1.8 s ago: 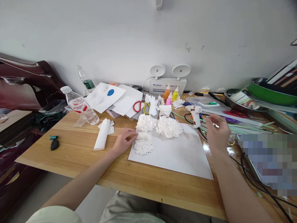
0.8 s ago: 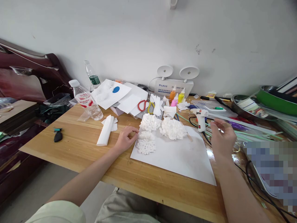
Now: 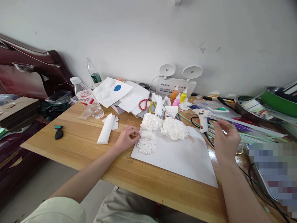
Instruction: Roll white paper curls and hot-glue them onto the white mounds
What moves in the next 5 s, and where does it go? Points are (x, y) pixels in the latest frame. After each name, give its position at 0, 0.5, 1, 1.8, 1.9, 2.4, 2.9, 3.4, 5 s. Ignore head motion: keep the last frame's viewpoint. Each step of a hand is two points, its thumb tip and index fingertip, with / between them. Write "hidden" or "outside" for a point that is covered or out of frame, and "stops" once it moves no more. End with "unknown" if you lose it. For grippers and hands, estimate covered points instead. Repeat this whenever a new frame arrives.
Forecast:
left hand: (139, 135)/(140, 136) (137, 136)/(140, 138) (137, 136)/(140, 138) (142, 136)/(141, 137) (141, 136)/(141, 137) (144, 135)/(144, 134) (142, 136)/(144, 134) (142, 135)/(144, 133) (141, 131)/(141, 128)

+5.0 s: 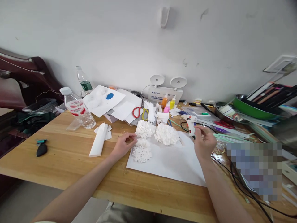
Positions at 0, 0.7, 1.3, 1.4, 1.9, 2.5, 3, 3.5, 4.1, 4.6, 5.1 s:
small white paper strip: hidden hidden hidden hidden (158, 111) (164, 137) (166, 142) (160, 146) (160, 145) stops
left hand: (136, 140)/(136, 137) (132, 136)/(135, 134) (132, 135)/(134, 134) (131, 134)/(134, 134) (131, 133)/(134, 133) (160, 139)/(162, 142) (165, 142)/(163, 148) (160, 146)/(160, 151) (160, 144)/(162, 148) (160, 146)/(163, 148) (164, 145)/(164, 149)

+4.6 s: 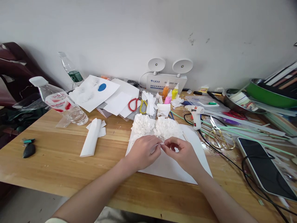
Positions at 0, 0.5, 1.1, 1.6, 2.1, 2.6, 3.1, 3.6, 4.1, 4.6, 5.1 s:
left hand: (159, 145)/(163, 147) (163, 145)/(164, 149) (165, 146)/(164, 152) (161, 140)/(159, 145) (161, 141)/(161, 147) (163, 143)/(167, 142) (164, 142)/(168, 147) (164, 145)/(166, 143) (160, 140)/(162, 142) (158, 139)/(159, 141) (158, 139)/(159, 140)
right hand: (163, 146)/(165, 147) (163, 144)/(166, 146) (259, 149)/(248, 145) (168, 149)/(168, 136) (161, 143)/(160, 138) (164, 140)/(164, 140) (165, 139)/(165, 142) (165, 140)/(165, 141) (164, 141)/(163, 141) (162, 142)/(162, 142) (163, 143)/(163, 144)

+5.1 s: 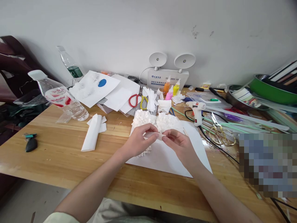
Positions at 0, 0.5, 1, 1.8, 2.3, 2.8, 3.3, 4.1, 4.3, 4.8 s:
left hand: (158, 134)/(159, 135) (159, 134)/(160, 136) (158, 136)/(162, 136) (159, 137)/(163, 133) (159, 135)/(161, 135) (158, 135)/(160, 136) (159, 136)/(163, 136) (158, 136)/(164, 132) (159, 136)/(163, 131) (158, 135)/(160, 136)

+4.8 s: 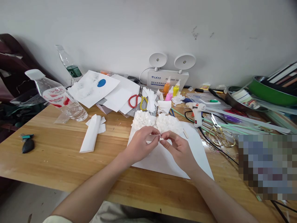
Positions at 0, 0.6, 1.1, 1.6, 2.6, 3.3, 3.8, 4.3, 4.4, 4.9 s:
left hand: (158, 136)/(161, 137) (158, 137)/(163, 138) (157, 141)/(165, 132) (159, 137)/(161, 138) (158, 135)/(160, 137) (159, 136)/(159, 138) (160, 135)/(161, 137) (160, 136)/(164, 137) (161, 136)/(165, 137) (161, 138)/(167, 133)
right hand: (162, 140)/(161, 140) (163, 139)/(163, 135) (163, 138)/(161, 136) (164, 137)/(162, 135) (163, 137)/(162, 137) (164, 138)/(164, 137) (163, 140)/(162, 140) (164, 139)/(165, 137) (164, 139)/(166, 136) (164, 137)/(164, 134)

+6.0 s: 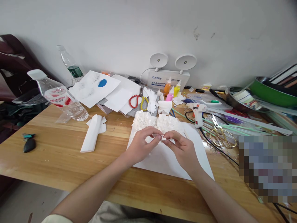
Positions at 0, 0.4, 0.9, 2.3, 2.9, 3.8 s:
right hand: (164, 139)/(163, 140) (165, 139)/(167, 136) (164, 139)/(166, 136) (164, 140)/(164, 139) (165, 139)/(165, 139) (168, 138)/(168, 134)

